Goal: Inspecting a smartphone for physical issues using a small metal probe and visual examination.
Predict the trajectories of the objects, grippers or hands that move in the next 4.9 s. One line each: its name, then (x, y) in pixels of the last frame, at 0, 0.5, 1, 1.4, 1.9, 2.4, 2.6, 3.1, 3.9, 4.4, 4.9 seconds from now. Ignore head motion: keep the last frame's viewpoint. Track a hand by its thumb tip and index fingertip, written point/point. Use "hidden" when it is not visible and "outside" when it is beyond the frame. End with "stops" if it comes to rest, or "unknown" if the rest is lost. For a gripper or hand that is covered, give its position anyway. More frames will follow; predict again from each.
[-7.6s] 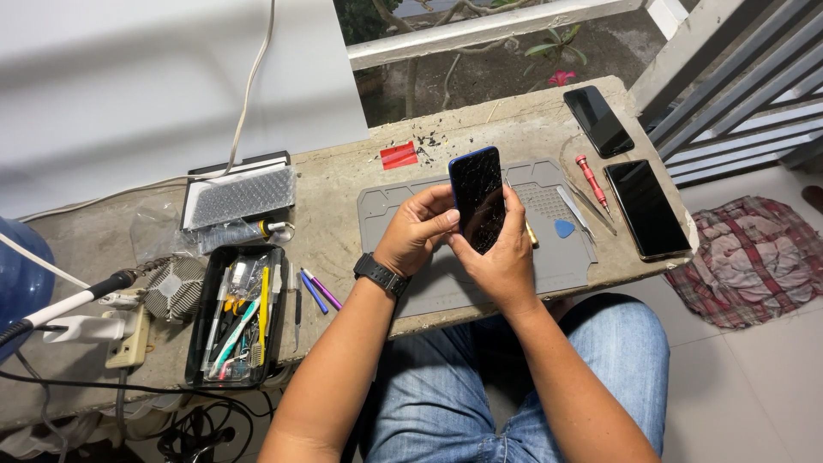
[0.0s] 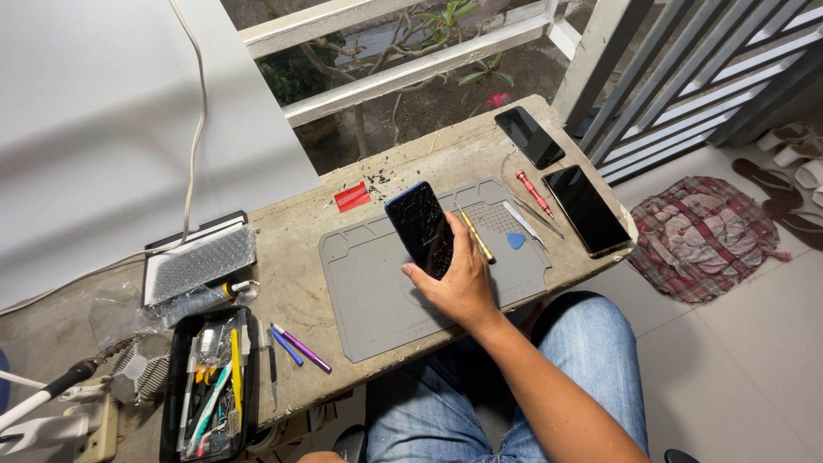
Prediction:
right hand: (405, 270)/(447, 210) (404, 272)/(446, 212) (406, 268)/(447, 211) (406, 268)/(447, 212) (406, 271)/(445, 213) (405, 271)/(445, 212) (405, 270)/(445, 212) (406, 266)/(449, 210) (403, 266)/(450, 214) (402, 272)/(444, 217) (393, 282)/(442, 209)

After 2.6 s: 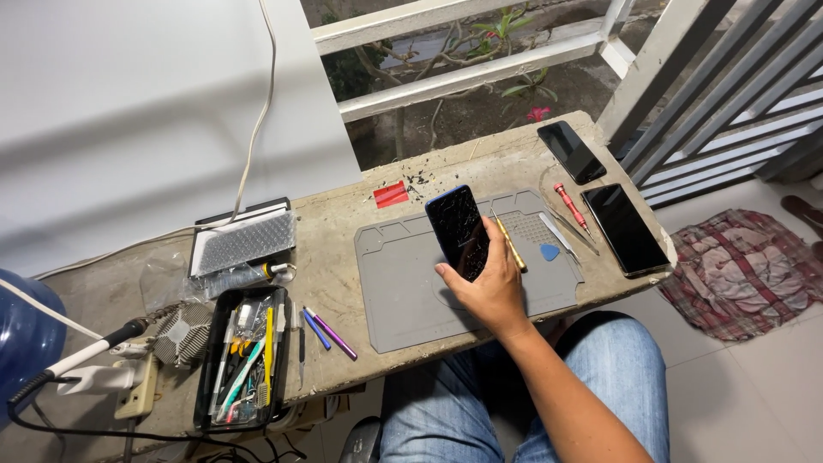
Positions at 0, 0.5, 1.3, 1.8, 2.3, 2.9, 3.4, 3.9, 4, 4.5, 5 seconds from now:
blue-edged smartphone with black screen: (460, 233) (464, 229) (461, 232) (465, 234) (455, 232) (446, 236) (469, 236) (465, 238) (462, 238) (461, 241) (488, 253)
left hand: (425, 375)/(386, 366) (387, 201)/(405, 196) (422, 214)/(464, 200) (451, 246)/(478, 211) (432, 216)/(474, 210) (416, 215)/(454, 208) (456, 248)/(466, 208) (458, 261)/(468, 207) (456, 262)/(468, 206) (452, 268)/(466, 207) (471, 281)/(450, 201)
right hand: (441, 270)/(486, 217) (442, 266)/(490, 215) (439, 266)/(491, 219) (439, 271)/(486, 221) (430, 280)/(485, 213) (424, 278)/(479, 229) (457, 288)/(490, 215) (450, 286)/(485, 218) (451, 286)/(485, 219) (457, 290)/(486, 219) (495, 298)/(500, 225)

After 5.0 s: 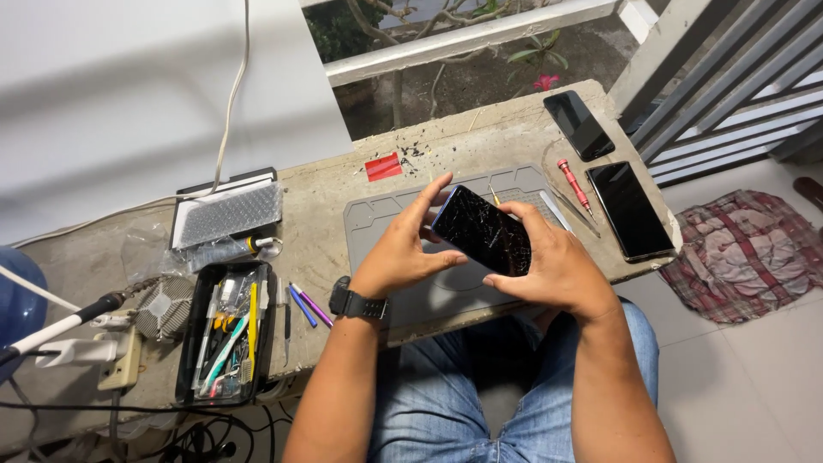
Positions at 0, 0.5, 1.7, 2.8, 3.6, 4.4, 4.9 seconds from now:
blue-edged smartphone with black screen: (485, 231) (457, 238) (455, 236) (445, 242) (441, 239) stops
left hand: (465, 261)/(446, 175) (446, 272)/(437, 175) (438, 235)/(456, 203) (421, 256)/(446, 207) (426, 252)/(440, 212) (419, 260)/(440, 211) (420, 258)/(436, 210)
right hand: (490, 279)/(498, 202) (457, 298)/(457, 218) (463, 262)/(468, 207) (463, 276)/(456, 215) (461, 259)/(459, 212) (459, 275)/(452, 216) (457, 271)/(451, 217)

